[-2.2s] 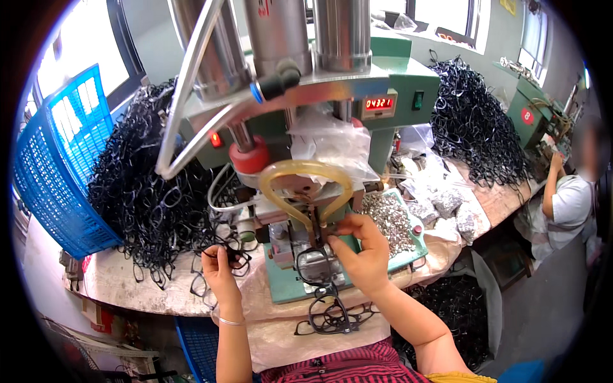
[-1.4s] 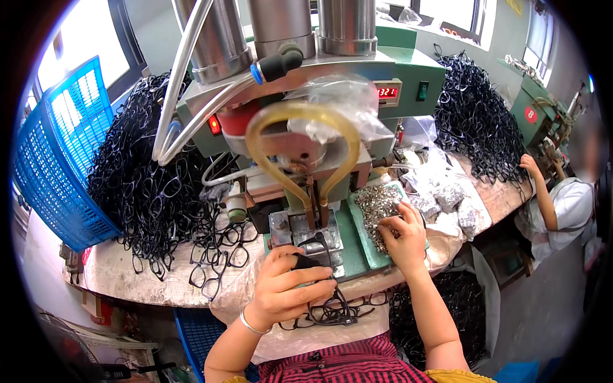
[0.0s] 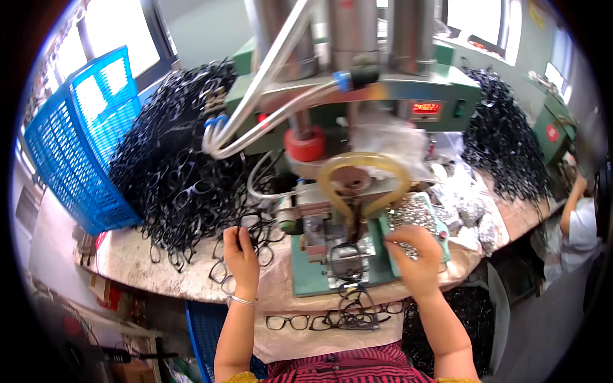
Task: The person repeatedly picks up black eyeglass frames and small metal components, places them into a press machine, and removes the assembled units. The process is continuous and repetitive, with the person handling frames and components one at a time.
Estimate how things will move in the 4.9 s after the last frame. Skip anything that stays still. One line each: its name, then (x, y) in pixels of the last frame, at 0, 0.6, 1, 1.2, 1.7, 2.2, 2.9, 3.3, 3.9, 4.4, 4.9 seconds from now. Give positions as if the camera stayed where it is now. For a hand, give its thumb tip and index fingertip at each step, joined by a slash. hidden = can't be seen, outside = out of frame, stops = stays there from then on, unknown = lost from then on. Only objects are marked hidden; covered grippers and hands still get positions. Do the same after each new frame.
black eyeglass frame: (245, 236) (272, 273) (351, 276) (347, 278) (356, 283) (356, 283) hidden hidden hidden hidden hidden
black eyeglass frame: hidden hidden hidden hidden hidden hidden (269, 297) (353, 288) stops
left hand: (245, 231)/(246, 235) (267, 288)/(270, 279) (352, 296)/(359, 289) (354, 295)/(359, 288) (191, 173)/(189, 172) (232, 215)/(233, 209) (243, 273)/(271, 290) (355, 272)/(367, 286) (181, 251)/(180, 248) (185, 224)/(185, 226) (249, 248)/(232, 244)
right hand: (392, 246)/(394, 240) (358, 244)/(368, 218) (409, 238)/(411, 233) (395, 236)/(395, 230) (409, 219)/(407, 215) (431, 255)/(431, 250) (357, 244)/(369, 215) (408, 235)/(411, 225) (428, 229)/(428, 225) (425, 236)/(425, 233) (364, 236)/(370, 221)

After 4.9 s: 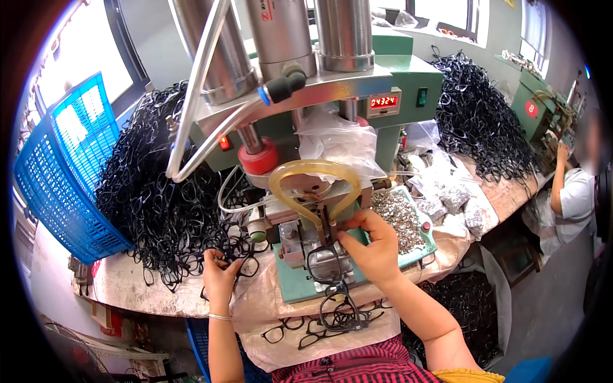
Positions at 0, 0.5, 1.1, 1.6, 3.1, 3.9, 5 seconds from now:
black eyeglass frame: hidden (193, 218) (334, 274) (330, 280) hidden hidden hidden
black eyeglass frame: hidden hidden hidden hidden (227, 308) (340, 284) (334, 284)
left hand: (237, 260)/(220, 258) (188, 213)/(186, 209) (333, 296)/(345, 288) (340, 318)/(355, 302) (217, 298)/(239, 310) (330, 280)/(352, 294) (188, 227)/(201, 231)
right hand: (342, 236)/(346, 221) (333, 253)/(342, 213) (395, 224)/(399, 221) (406, 223)/(400, 218) (332, 242)/(345, 209) (387, 220)/(385, 212) (366, 238)/(366, 226)

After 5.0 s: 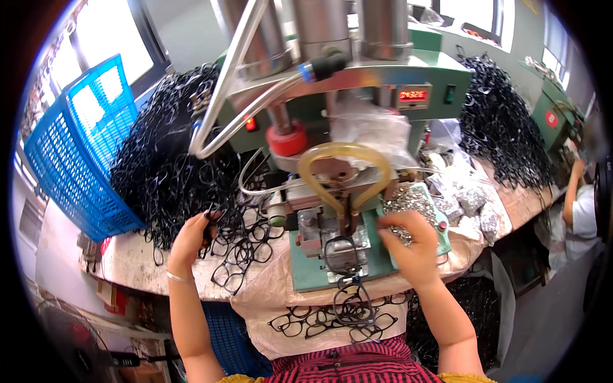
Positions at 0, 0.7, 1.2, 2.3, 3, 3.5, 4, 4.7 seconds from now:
black eyeglass frame: (209, 230) (346, 291) (344, 274) (350, 281) hidden hidden hidden hidden
black eyeglass frame: hidden hidden hidden (256, 249) (329, 295) (346, 269) (349, 279) (349, 279)
left hand: (204, 210)/(216, 215) (348, 277)/(356, 292) (348, 261)/(365, 274) (244, 251)/(244, 260) (339, 319)/(317, 323) (365, 312)/(364, 307) (205, 285)/(193, 285) (201, 228)/(203, 221)
right hand: (384, 233)/(386, 220) (371, 240)/(369, 218) (388, 208)/(390, 200) (429, 251)/(430, 245) (351, 238)/(363, 206) (406, 229)/(410, 222) (418, 215)/(418, 211) (425, 247)/(425, 241)

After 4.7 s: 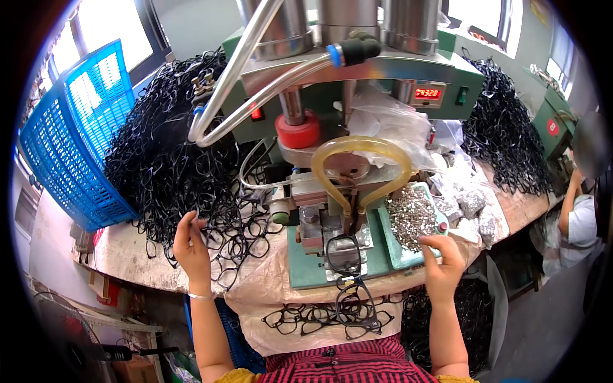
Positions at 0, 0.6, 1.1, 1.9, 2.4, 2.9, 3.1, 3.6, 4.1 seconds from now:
black eyeglass frame: hidden (241, 250) (350, 278) (349, 278) (349, 278) (349, 278) hidden hidden hidden
black eyeglass frame: hidden hidden hidden hidden (206, 237) (248, 236) (249, 267) (353, 278) (347, 283)
left hand: (193, 222)/(195, 214) (224, 230)/(232, 231) (356, 266)/(367, 278) (222, 223)/(224, 216) (196, 233)/(202, 228) (240, 234)/(241, 229) (228, 278)/(225, 263) (345, 287)/(359, 279) (194, 301)/(186, 303)
right hand: (424, 246)/(424, 241) (352, 228)/(364, 199) (405, 228)/(410, 216) (412, 222)/(411, 217) (428, 250)/(430, 245) (359, 227)/(374, 199) (350, 229)/(368, 195) (409, 232)/(411, 225) (435, 219)/(434, 220)

